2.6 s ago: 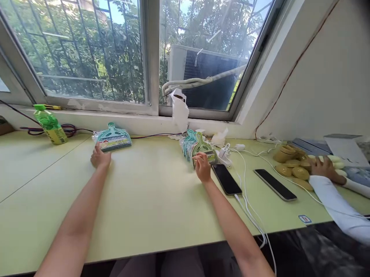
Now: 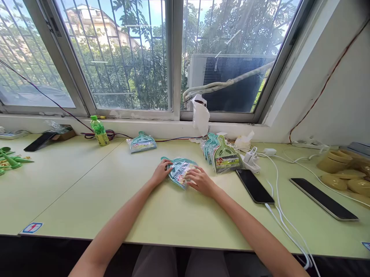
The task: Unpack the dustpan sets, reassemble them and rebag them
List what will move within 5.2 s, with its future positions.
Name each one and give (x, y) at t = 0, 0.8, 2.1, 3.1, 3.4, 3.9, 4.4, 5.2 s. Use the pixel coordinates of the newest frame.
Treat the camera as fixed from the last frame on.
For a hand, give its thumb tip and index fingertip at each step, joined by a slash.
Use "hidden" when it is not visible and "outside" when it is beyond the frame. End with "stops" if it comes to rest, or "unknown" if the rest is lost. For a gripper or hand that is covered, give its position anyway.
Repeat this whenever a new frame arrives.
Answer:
teal dustpan: (181, 171) (179, 171) (181, 174) (179, 171) (180, 170) (184, 171) (185, 174) (194, 168)
small teal hand brush: (180, 170) (177, 170) (179, 173) (177, 169) (179, 170) (182, 170) (185, 173) (197, 168)
colorful paper label card: (186, 176) (185, 175) (185, 178) (185, 169) (185, 168) (189, 170) (189, 174) (197, 204)
clear plastic bag: (182, 172) (180, 173) (180, 176) (151, 163) (145, 160) (142, 163) (122, 165) (122, 165)
left hand: (172, 167)/(173, 165) (165, 163)/(164, 161) (170, 165)/(168, 169) unknown
right hand: (187, 183)/(184, 179) (193, 177)/(192, 179) (187, 180)/(184, 180) (193, 178)/(187, 175) (196, 175)/(190, 173) (193, 174)/(192, 174) (189, 187)/(186, 185) (191, 169)/(194, 170)

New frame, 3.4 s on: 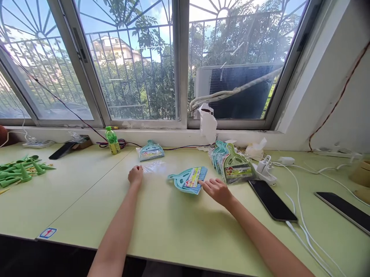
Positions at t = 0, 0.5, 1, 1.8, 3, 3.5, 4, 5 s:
teal dustpan: (188, 179) (191, 180) (193, 183) (202, 176) (173, 181) (172, 181) (174, 179) (190, 185)
small teal hand brush: (187, 178) (189, 179) (193, 181) (205, 177) (202, 183) (201, 184) (202, 181) (188, 187)
colorful paper label card: (194, 177) (197, 179) (198, 183) (206, 216) stops
clear plastic bag: (154, 168) (151, 170) (132, 173) stops
left hand: (142, 166)/(143, 170) (142, 159)/(142, 162) (184, 172)/(188, 175) (196, 185)/(197, 176) (165, 169)/(164, 169) (166, 169)/(165, 172) (162, 170)/(162, 173) (171, 176)/(177, 175)
right hand: (205, 184)/(199, 182) (202, 184)/(201, 184) (197, 197)/(195, 195) (200, 178)/(202, 179) (204, 172)/(206, 174) (200, 176)/(207, 175) (198, 173)/(203, 171) (180, 179)/(183, 178)

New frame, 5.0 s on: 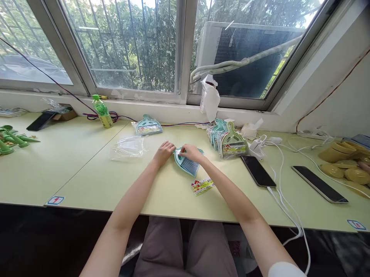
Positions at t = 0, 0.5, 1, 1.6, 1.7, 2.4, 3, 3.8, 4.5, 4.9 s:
teal dustpan: (188, 159) (192, 159) (187, 151) (184, 147) (185, 148) (192, 153) (194, 153) (190, 147) stops
small teal hand brush: (187, 162) (192, 161) (186, 153) (185, 149) (186, 149) (192, 151) (194, 151) (191, 145) stops
colorful paper label card: (203, 185) (203, 185) (203, 185) (205, 184) (206, 185) (199, 163) (197, 161) (197, 153) stops
right hand: (180, 154)/(182, 154) (183, 155)/(186, 155) (187, 141)/(188, 144) (214, 183)/(210, 172) (215, 182)/(212, 173) (207, 156)/(206, 157) (207, 154)/(204, 154) (199, 153)/(201, 151) stops

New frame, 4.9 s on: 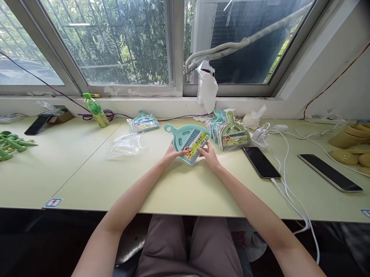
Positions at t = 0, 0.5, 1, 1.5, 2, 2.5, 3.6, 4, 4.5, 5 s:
teal dustpan: (189, 142) (190, 143) (190, 143) (190, 143) (192, 141) (190, 143) (186, 151) (193, 147) (196, 145) (198, 143)
small teal hand brush: (189, 140) (190, 140) (190, 141) (190, 141) (192, 140) (190, 142) (186, 150) (192, 146) (195, 143) (197, 141)
colorful paper label card: (195, 145) (197, 146) (197, 146) (196, 146) (199, 145) (196, 146) (192, 153) (198, 148) (201, 147) (204, 144)
clear plastic bag: (126, 145) (126, 145) (126, 145) (126, 145) (126, 145) (122, 147) (165, 138) (168, 136) (168, 133) (169, 136)
left hand: (189, 152)/(184, 139) (190, 154)/(184, 138) (190, 154)/(185, 139) (190, 155)/(185, 140) (170, 136)/(172, 135) (135, 145)/(132, 142) (169, 143)/(167, 148) (164, 142)/(165, 145) (171, 148)/(178, 147) (178, 152)/(180, 153)
right hand: (197, 147)/(200, 144) (197, 147)/(201, 144) (197, 147)/(201, 144) (197, 147)/(200, 145) (200, 147)/(202, 144) (197, 148)/(200, 146) (193, 152)/(197, 150) (199, 149)/(204, 147) (201, 148)/(206, 145) (204, 146)/(209, 145)

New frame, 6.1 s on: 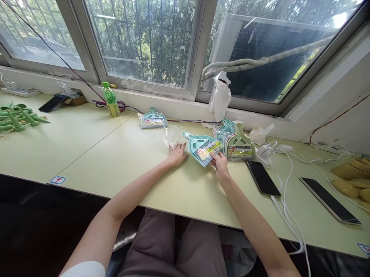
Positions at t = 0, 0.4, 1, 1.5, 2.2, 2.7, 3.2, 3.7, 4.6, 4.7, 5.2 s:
clear plastic bag: (175, 138) (175, 140) (181, 137) (187, 134) (201, 134) (204, 135) (203, 137) (203, 141) (204, 141) stops
left hand: (189, 154)/(186, 144) (188, 156)/(192, 155) unknown
right hand: (209, 153)/(213, 153) (208, 154)/(212, 153) (205, 154)/(210, 153) (209, 151)/(213, 151) (208, 149)/(212, 148) (210, 149)/(214, 148) (206, 151)/(210, 149) (204, 153)/(208, 152) (205, 153)/(207, 151) (204, 153)/(207, 151) (205, 151)/(205, 153)

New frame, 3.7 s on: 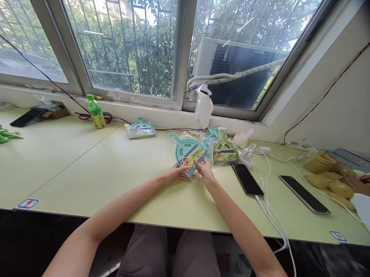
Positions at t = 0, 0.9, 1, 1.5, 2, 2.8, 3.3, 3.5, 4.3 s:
teal dustpan: (190, 153) (190, 151) (190, 151) (189, 151) (177, 149) (183, 156) (185, 156) stops
small teal hand brush: (189, 152) (190, 149) (189, 149) (188, 149) (177, 148) (183, 154) (185, 154) stops
colorful paper label card: (194, 159) (193, 156) (193, 156) (191, 157) (179, 151) (184, 159) (186, 160) (187, 160) (189, 161)
clear plastic bag: (190, 148) (191, 148) (190, 149) (190, 151) (175, 150) (182, 156) (183, 157) (185, 157) (187, 158)
left hand: (190, 167)/(192, 162) (188, 162)/(182, 155) (187, 162)/(182, 155) (187, 163)/(181, 154) (167, 153)/(170, 148) (175, 158)/(178, 157) (179, 166)/(177, 161) (180, 166)/(180, 161) (182, 162)/(178, 150)
right hand: (192, 160)/(196, 159) (193, 159)/(195, 158) (192, 160)/(194, 158) (192, 158)/(193, 159) (197, 158)/(198, 146) (202, 154)/(199, 154) (202, 155)/(198, 155) (201, 155)/(199, 155) (198, 157)/(199, 156)

